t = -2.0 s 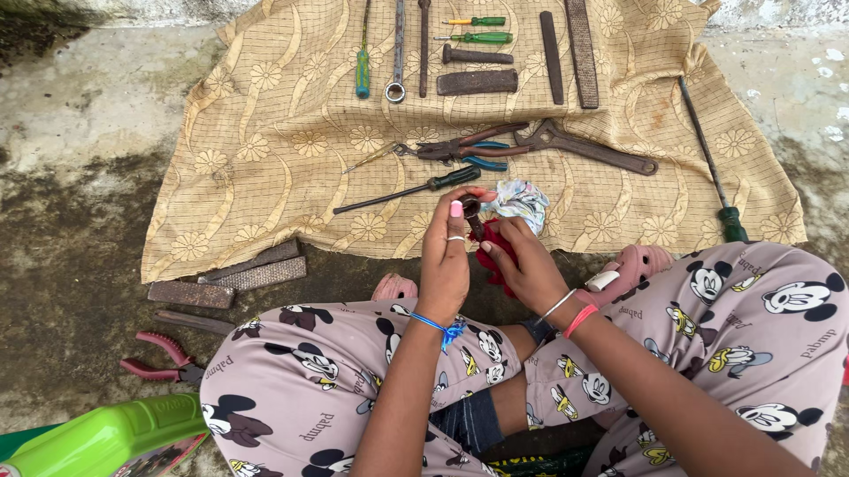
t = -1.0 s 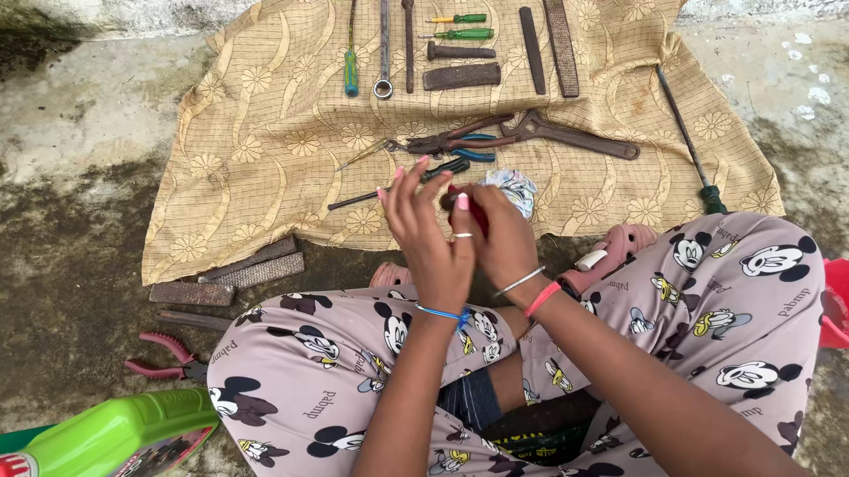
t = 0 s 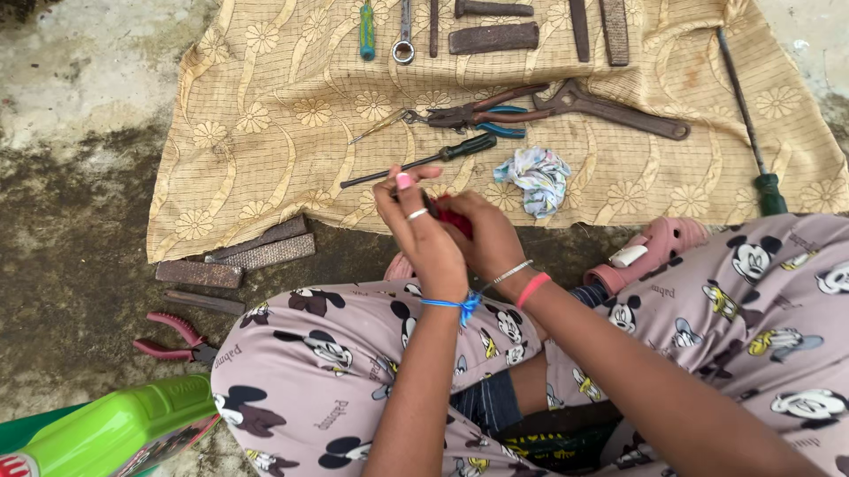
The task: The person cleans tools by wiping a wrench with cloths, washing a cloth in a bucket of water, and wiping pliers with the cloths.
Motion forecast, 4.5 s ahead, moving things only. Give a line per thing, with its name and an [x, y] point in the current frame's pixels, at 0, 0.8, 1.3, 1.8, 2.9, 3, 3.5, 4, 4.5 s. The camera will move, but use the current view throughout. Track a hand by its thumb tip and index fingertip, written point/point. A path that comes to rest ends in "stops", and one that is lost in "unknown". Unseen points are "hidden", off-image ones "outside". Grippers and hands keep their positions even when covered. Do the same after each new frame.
long silver ring wrench: [427, 205] [421, 232] [446, 214] [475, 194] [491, 206] [493, 202] [550, 168] [503, 209] [555, 164]
red cloth: [454, 221] [485, 241] [547, 235] [628, 206] [618, 231] [616, 229] [689, 151] [601, 222] [671, 152]
left hand: [403, 183]/[413, 174] [334, 198]/[360, 213] [336, 198]/[353, 225] [361, 182]/[369, 212] [405, 165]/[404, 182] [416, 165]/[412, 179] [436, 211]/[450, 217] [425, 179]/[423, 199] [449, 198]/[458, 214]
right hand: [440, 227]/[439, 207] [473, 234]/[480, 221] [517, 190]/[516, 203] [600, 159]/[576, 174] [583, 211]/[568, 210] [574, 207]/[566, 212] [696, 90]/[645, 118] [577, 199]/[582, 207] [687, 91]/[644, 114]

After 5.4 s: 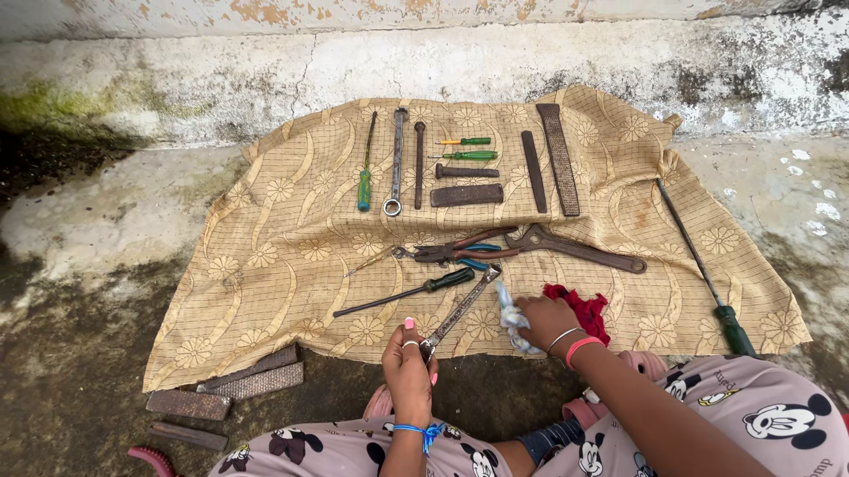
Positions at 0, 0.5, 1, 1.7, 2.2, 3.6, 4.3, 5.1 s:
long silver ring wrench: [459, 311] [485, 334] [495, 327] [498, 297] [472, 302] [460, 297] [429, 288] [480, 278]
white patterned cloth: [515, 321] [533, 302] [569, 280] [589, 259] [548, 283] [554, 310] [537, 301] [558, 262]
left hand: [407, 322]/[421, 346] [426, 324]/[439, 353] [407, 327]/[423, 358] [421, 279]/[427, 311] [401, 260]/[410, 293] [369, 247]/[383, 278] [327, 243]/[351, 266] [393, 275]/[408, 290]
right hand: [521, 333]/[520, 308] [530, 292]/[542, 299] [574, 269]/[573, 291] [598, 236]/[575, 236] [547, 252]/[545, 282] [555, 308]/[543, 305] [536, 294]/[532, 305] [581, 236]/[562, 244]

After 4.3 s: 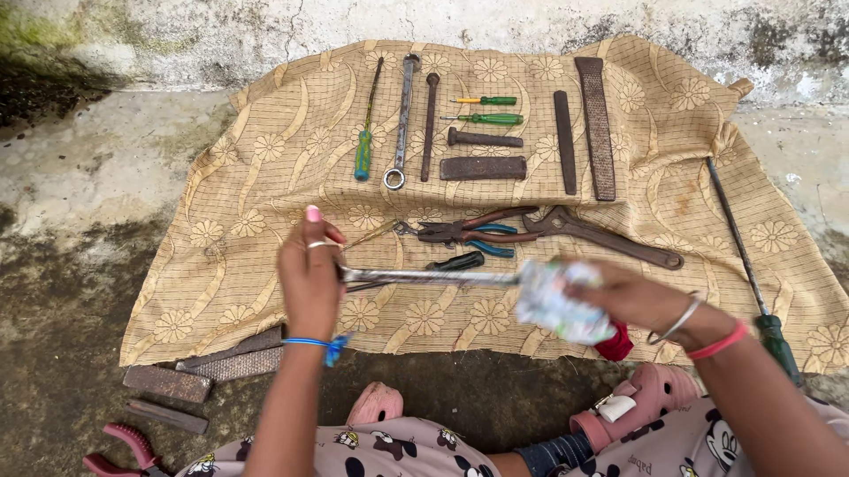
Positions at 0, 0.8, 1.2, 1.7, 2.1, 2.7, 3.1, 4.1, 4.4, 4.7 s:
long silver ring wrench: [435, 277] [495, 266] [467, 322] [512, 261] [459, 326] [515, 254] [470, 295] [532, 247] [551, 274] [493, 322]
white patterned cloth: [561, 302] [591, 255] [558, 367] [597, 239] [541, 374] [611, 237] [548, 313] [569, 221] [563, 228] [497, 310]
left hand: [314, 220]/[344, 247] [394, 257]/[411, 275] [409, 246]/[413, 272] [437, 265]/[445, 298] [425, 255]/[402, 291] [435, 255]/[432, 303] [414, 241]/[399, 286] [454, 267]/[458, 305] [471, 287]/[474, 312] [498, 318]/[506, 291]
right hand: [560, 290]/[553, 300] [623, 224]/[597, 230] [545, 373]/[529, 340] [629, 206]/[603, 221] [519, 377]/[532, 359] [622, 214]/[615, 222] [537, 292]/[549, 310] [609, 198]/[568, 200] [571, 226]/[568, 239] [496, 332]/[495, 312]

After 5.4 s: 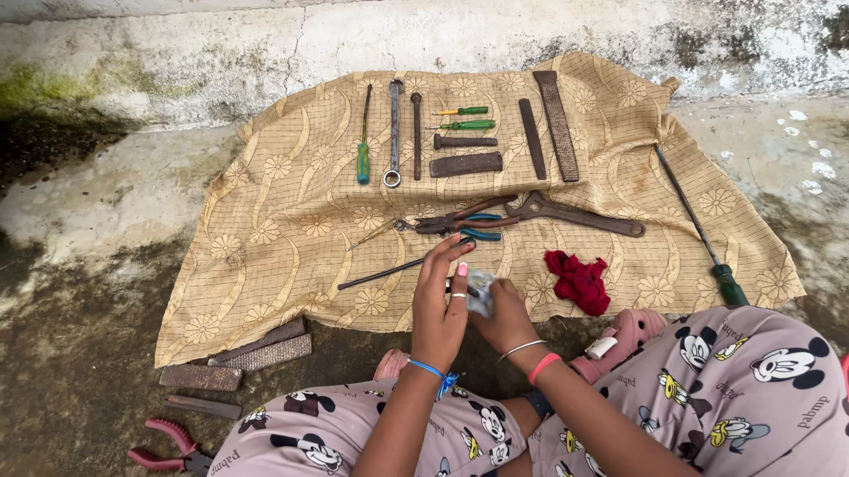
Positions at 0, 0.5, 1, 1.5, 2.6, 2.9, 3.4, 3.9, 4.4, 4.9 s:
long silver ring wrench: [472, 290] [472, 297] [471, 294] [495, 300] [491, 293] [488, 297] [483, 303] hidden hidden hidden
white patterned cloth: [480, 293] [472, 284] [492, 301] [489, 275] [469, 261] [497, 307] [488, 290] [480, 271] [471, 267] [469, 285]
left hand: [462, 266]/[469, 247] [454, 268]/[458, 233] [452, 277]/[456, 239] [478, 274]/[482, 242] [477, 262]/[489, 242] [470, 267]/[485, 245] [455, 253]/[464, 229] [460, 263]/[477, 239] [454, 257]/[468, 234] [444, 258]/[456, 229]
right hand: [474, 315]/[488, 291] [470, 305]/[473, 288] [493, 310]/[501, 292] [491, 306]/[489, 288] [482, 300]/[482, 277] [496, 316]/[498, 301] [488, 312]/[490, 296] [479, 300]/[481, 281] [470, 296]/[477, 281] [473, 310]/[477, 292]

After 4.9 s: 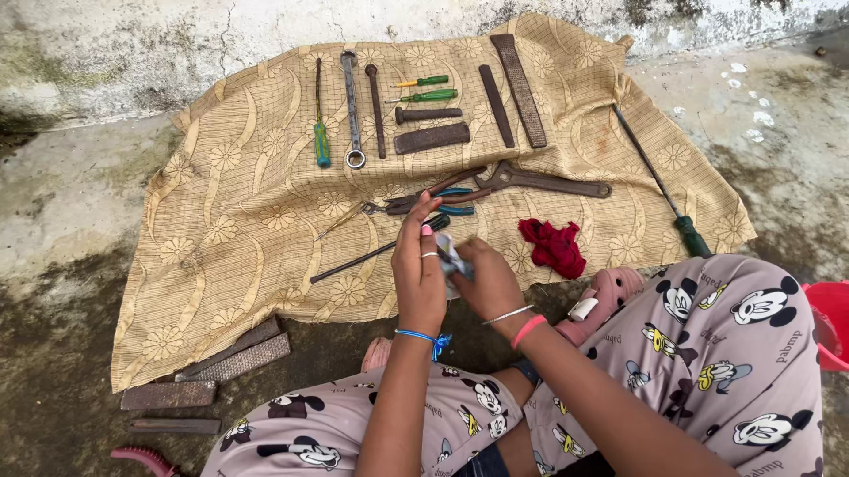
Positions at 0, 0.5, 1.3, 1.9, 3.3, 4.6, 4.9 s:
long silver ring wrench: hidden [460, 268] [475, 276] [467, 256] [471, 275] stops
white patterned cloth: [450, 257] [468, 280] [532, 242] [536, 229] [538, 259] [540, 242] [526, 231]
left hand: [425, 230]/[433, 199] [438, 233]/[447, 205] [501, 272]/[476, 281] [484, 253]/[459, 263] [499, 271]/[472, 280] [497, 269]/[477, 278] [493, 262]/[476, 275]
right hand: [457, 281]/[459, 263] [481, 292]/[482, 276] [536, 252]/[533, 242] [531, 225]/[532, 200] [535, 212]/[534, 235] [543, 192]/[530, 208] [524, 217]/[528, 206]

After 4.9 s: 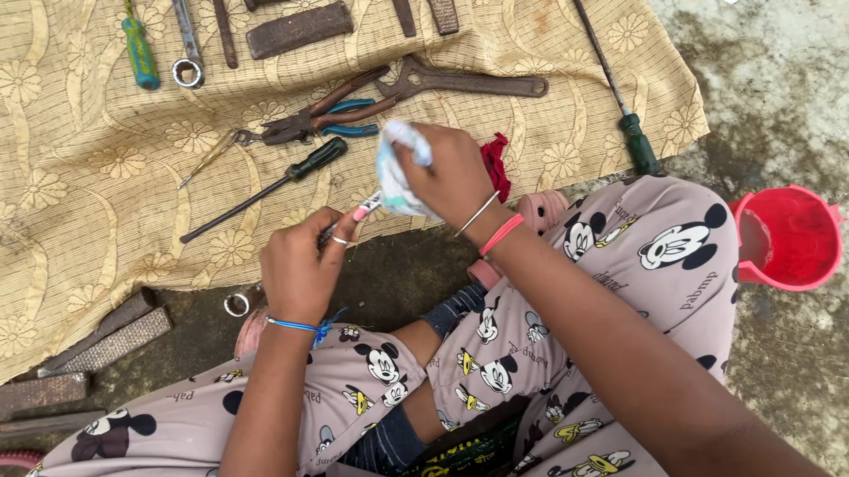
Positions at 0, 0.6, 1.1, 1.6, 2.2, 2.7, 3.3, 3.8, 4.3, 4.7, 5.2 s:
long silver ring wrench: [338, 227] [365, 213] [319, 223] [351, 253] [309, 291] [273, 257] [270, 252] [259, 249] [293, 263] [299, 225] [259, 197]
white patterned cloth: [402, 170] [438, 138] [456, 156] [315, 177] [276, 248] [359, 281] [384, 271] [365, 230] [423, 280] [343, 287] [430, 178]
left hand: [358, 216]/[344, 232] [366, 212]/[363, 202] [339, 223]/[325, 219] [224, 198]/[256, 183] [194, 201]/[245, 198] [135, 236]/[177, 216] [113, 251]/[158, 233] [115, 288]/[160, 255] [91, 256]/[163, 245] [304, 208]/[316, 202] [269, 210]/[249, 193]
right hand: [397, 153]/[402, 137] [474, 106]/[443, 98] [505, 123]/[464, 121] [309, 155]/[305, 168] [259, 232]/[257, 245] [345, 274]/[355, 283] [377, 236]/[363, 248] [373, 247]/[361, 219] [381, 251]/[379, 271] [338, 280]/[341, 276] [446, 157]/[432, 161]

